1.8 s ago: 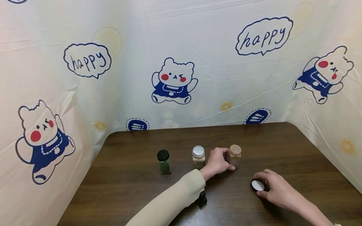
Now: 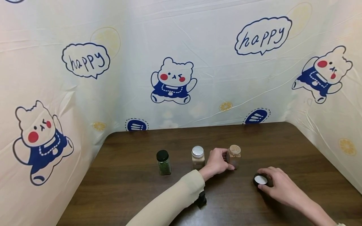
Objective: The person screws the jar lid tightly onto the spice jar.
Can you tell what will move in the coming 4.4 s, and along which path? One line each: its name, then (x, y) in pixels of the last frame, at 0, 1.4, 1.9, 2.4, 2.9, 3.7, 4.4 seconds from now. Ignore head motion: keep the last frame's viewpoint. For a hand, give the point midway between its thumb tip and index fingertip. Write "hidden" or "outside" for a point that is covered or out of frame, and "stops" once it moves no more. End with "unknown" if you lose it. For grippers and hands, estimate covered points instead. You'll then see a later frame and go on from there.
black jar lid with white liner: (261, 180) (261, 174) (260, 171) (259, 168) (256, 166) (252, 161) (247, 157)
right hand: (252, 181) (253, 175) (252, 171) (250, 168) (248, 165) (243, 160) (239, 157)

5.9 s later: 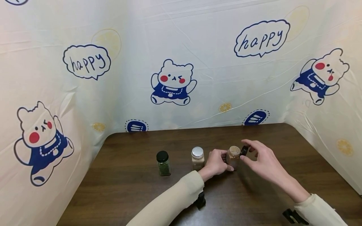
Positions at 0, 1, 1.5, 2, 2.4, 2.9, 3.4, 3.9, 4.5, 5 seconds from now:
black jar lid with white liner: (244, 151) (238, 149) (235, 149) stops
right hand: (236, 150) (231, 147) (228, 148) (228, 148) (228, 149) (227, 150) (227, 148) (230, 149) stops

